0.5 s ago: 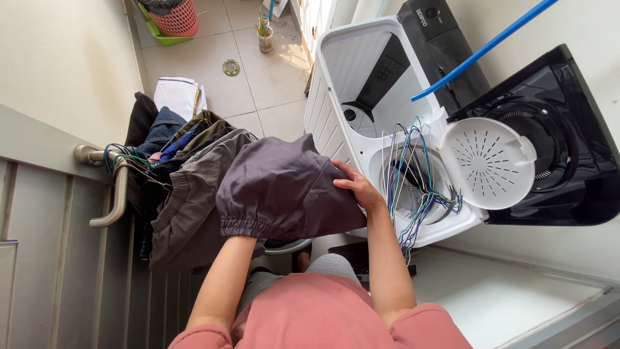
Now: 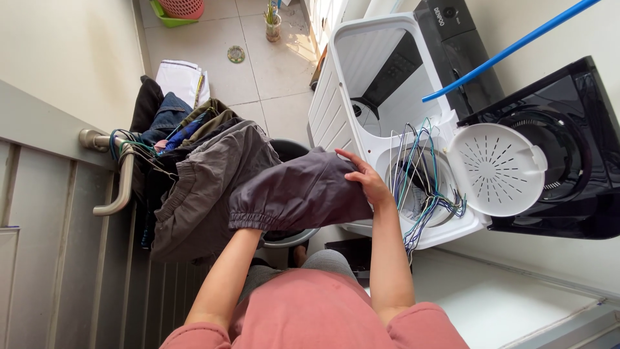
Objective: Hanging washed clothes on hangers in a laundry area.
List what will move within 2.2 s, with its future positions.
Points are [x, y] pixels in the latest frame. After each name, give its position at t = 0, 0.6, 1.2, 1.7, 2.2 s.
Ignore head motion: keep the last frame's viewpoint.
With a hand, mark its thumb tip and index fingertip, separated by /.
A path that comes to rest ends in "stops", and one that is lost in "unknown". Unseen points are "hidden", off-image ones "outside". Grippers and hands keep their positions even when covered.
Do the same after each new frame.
dark purple-gray shorts: [300, 194] [289, 176] [309, 210] [321, 181] [334, 202]
left hand: [258, 199]/[265, 197] [298, 183]/[302, 184] [297, 183]/[300, 180] [312, 175]/[306, 160] [340, 171]/[333, 173]
right hand: [347, 179]/[336, 152] [304, 206]/[309, 166] [317, 179]/[322, 175] [315, 198]/[324, 188] [350, 197]/[352, 183]

